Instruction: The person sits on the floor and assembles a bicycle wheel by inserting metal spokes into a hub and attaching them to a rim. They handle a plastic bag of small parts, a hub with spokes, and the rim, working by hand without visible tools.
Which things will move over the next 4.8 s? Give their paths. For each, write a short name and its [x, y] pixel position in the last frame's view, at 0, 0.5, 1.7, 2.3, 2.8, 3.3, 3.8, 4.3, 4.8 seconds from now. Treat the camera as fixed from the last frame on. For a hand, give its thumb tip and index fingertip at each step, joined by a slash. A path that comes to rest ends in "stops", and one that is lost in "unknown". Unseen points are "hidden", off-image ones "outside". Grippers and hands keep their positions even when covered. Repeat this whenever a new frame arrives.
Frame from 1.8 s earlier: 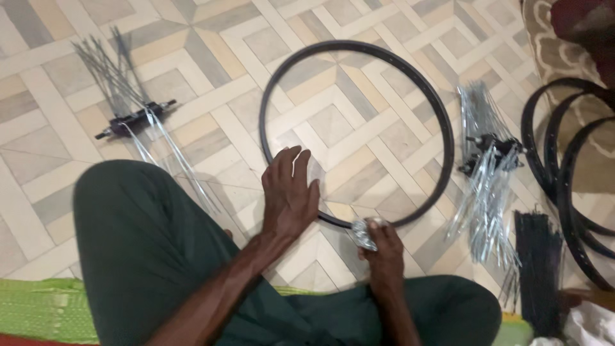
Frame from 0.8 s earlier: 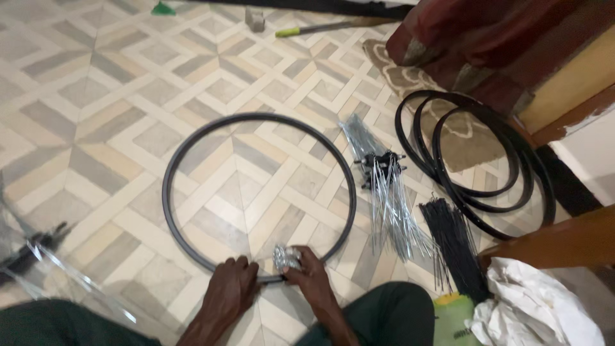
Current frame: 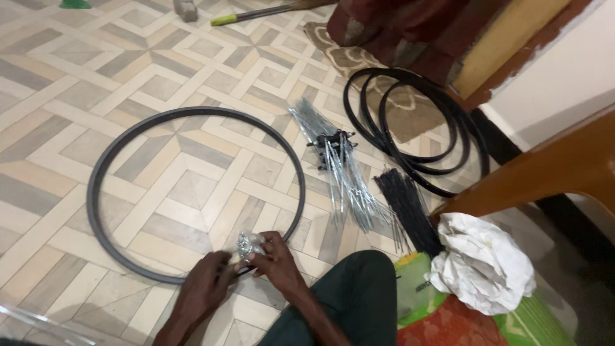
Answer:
small clear plastic bag: [250, 245] [221, 242] [213, 234] [217, 238] [218, 239] [217, 246] [225, 237] [215, 246] [222, 236]
left hand: [236, 266]/[229, 256] [214, 245]/[212, 242] [215, 241]/[215, 242] [216, 239]/[218, 248] [216, 237]/[217, 246] [215, 236]/[216, 246] [227, 237]/[227, 246] [213, 248]/[204, 237] [217, 242]/[215, 229]
right hand: [251, 254]/[255, 242] [230, 250]/[235, 238] [214, 248]/[214, 240] [215, 239]/[222, 244] [224, 238]/[221, 238] [221, 244]/[225, 245] [231, 234]/[229, 230] [219, 243]/[219, 240] [230, 233]/[230, 226]

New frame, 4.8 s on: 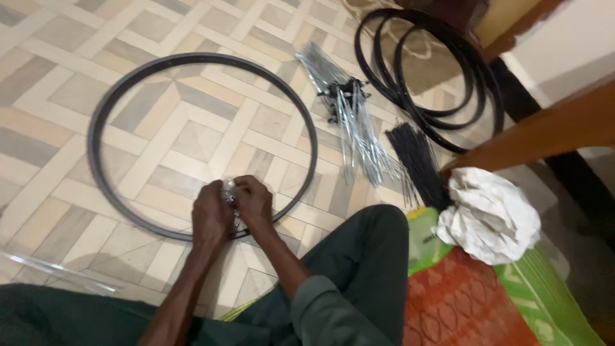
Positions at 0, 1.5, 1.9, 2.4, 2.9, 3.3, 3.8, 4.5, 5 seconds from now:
small clear plastic bag: [229, 191] [235, 183] [236, 192] [230, 185] [214, 182] [204, 182] [214, 185] [196, 187] [185, 157]
handful of silver spoke nipples: hidden [239, 201] [241, 204] [239, 204] [239, 203] [253, 202] [426, 238] hidden hidden
left hand: [224, 197]/[221, 184] [222, 183]/[224, 178] [223, 184]/[220, 178] [215, 183]/[215, 176] [201, 191]/[206, 178] [185, 190]/[188, 178] [188, 193]/[187, 184] [178, 193]/[177, 184] [175, 181]/[149, 174]
right hand: [237, 188]/[236, 181] [245, 181]/[237, 173] [247, 182]/[237, 182] [244, 186]/[232, 183] [243, 183]/[232, 183] [257, 177]/[252, 192] [446, 206]/[431, 230] [404, 268]/[411, 280] [393, 246]/[397, 242]

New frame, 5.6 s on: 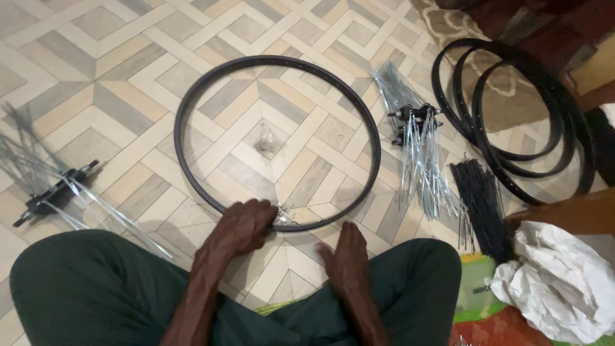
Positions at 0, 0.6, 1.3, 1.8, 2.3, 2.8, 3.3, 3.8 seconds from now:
dark grey bicycle rim: [278, 143] [274, 119] [264, 111] [261, 114] [265, 119] stops
small batch of silver spoke nipples: [285, 215] hidden hidden hidden hidden hidden [291, 218] [254, 197]
left hand: [272, 229]/[272, 219] [265, 203]/[269, 191] [260, 185]/[260, 175] [267, 196]/[266, 189] [278, 203]/[276, 199] [279, 181]/[276, 182] [265, 170]/[279, 182] [244, 177]/[264, 181]
right hand: [318, 241]/[345, 223] [262, 205]/[264, 184] [245, 209]/[252, 185] [267, 239]/[250, 227] [271, 247]/[259, 234] [295, 258]/[275, 242] [287, 221]/[289, 216] [287, 206]/[289, 199]

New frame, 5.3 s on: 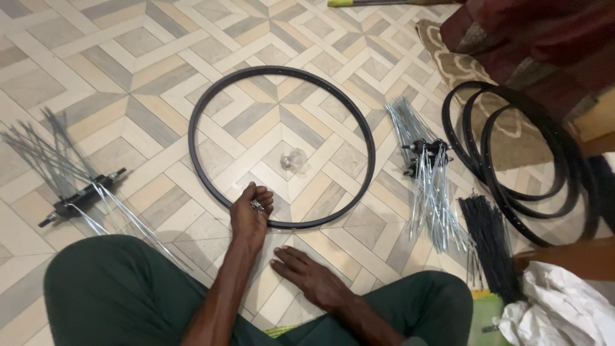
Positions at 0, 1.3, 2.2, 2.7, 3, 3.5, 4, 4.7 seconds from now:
dark grey bicycle rim: [282, 147] [281, 141] [293, 127] stops
small batch of silver spoke nipples: [257, 205] hidden [256, 223] [264, 226] [269, 227] [264, 226] [268, 226] [274, 225]
left hand: [251, 184]/[262, 192] [239, 206]/[247, 213] [249, 198]/[254, 208] [271, 200]/[279, 218] [268, 203]/[279, 213] [260, 203]/[270, 210] [287, 205]/[287, 215] [276, 199]/[283, 208]
right hand: [296, 278]/[275, 260] [270, 280]/[304, 242] [303, 268]/[287, 253] [296, 223]/[300, 220] [302, 219]/[302, 211] [303, 271]/[291, 248] [327, 232]/[328, 227] [328, 236]/[328, 237]

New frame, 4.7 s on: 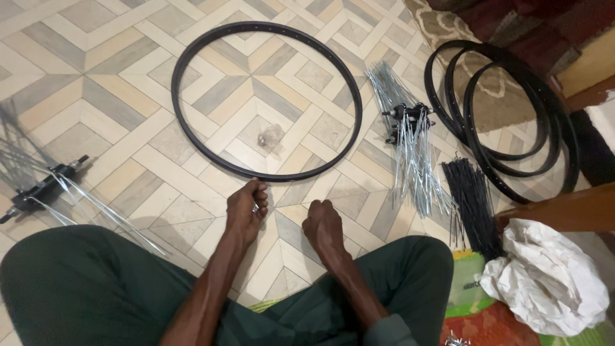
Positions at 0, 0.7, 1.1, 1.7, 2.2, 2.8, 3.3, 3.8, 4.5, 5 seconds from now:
dark grey bicycle rim: [266, 101] [266, 101] [266, 101] [266, 101] [274, 117] [276, 159] stops
small clear plastic bag: [269, 138] [269, 138] [269, 138] [269, 138] [269, 138] [283, 138] outside stops
small batch of silver spoke nipples: [256, 207] [256, 204] [257, 199] [351, 229] hidden hidden hidden hidden hidden hidden
left hand: [256, 179]/[264, 189] [255, 180]/[263, 187] [253, 175]/[265, 183] [311, 189]/[310, 179] [281, 197]/[278, 188] [289, 160]/[285, 153] [346, 105]/[344, 70] unknown
right hand: [314, 214]/[314, 215] [310, 221]/[306, 212] [298, 210]/[298, 203] [342, 239]/[346, 212] [484, 247]/[503, 230] [486, 225]/[499, 215] [487, 233]/[495, 229] [386, 262]/[392, 253] [338, 319]/[329, 299] [340, 241]/[340, 249]

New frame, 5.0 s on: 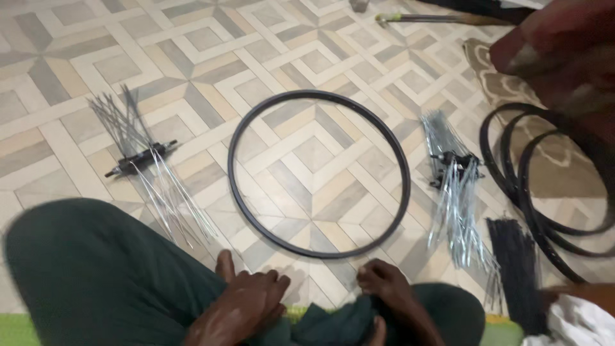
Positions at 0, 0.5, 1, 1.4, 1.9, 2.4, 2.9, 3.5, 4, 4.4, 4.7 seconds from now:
dark grey bicycle rim: [319, 174] [308, 173] [311, 172] [315, 168] [317, 160] [311, 164] [309, 167] [310, 183] [321, 178] stops
black hub with silver spokes: [455, 161] [455, 161] [455, 161] [455, 161] [455, 161] [445, 150] [444, 147] [457, 114] [400, 104] [378, 116] [368, 128]
left hand: [274, 304]/[278, 286] [293, 261]/[304, 248] [308, 270]/[311, 262] [315, 265]/[310, 256] [315, 245]/[308, 245] [312, 240]/[307, 240] [312, 241]/[306, 242] [331, 265]/[315, 264] [349, 182]/[370, 199] [321, 108]/[375, 105] [369, 81]/[367, 90]
right hand: [361, 267]/[359, 276] [360, 270]/[357, 273] [363, 261]/[365, 258] [362, 256]/[363, 250] [455, 176]/[483, 176] [431, 163]/[463, 160] [432, 160]/[460, 155] [444, 134]/[484, 116] [393, 132]/[425, 109] [371, 149]/[380, 143] [345, 183]/[344, 178]

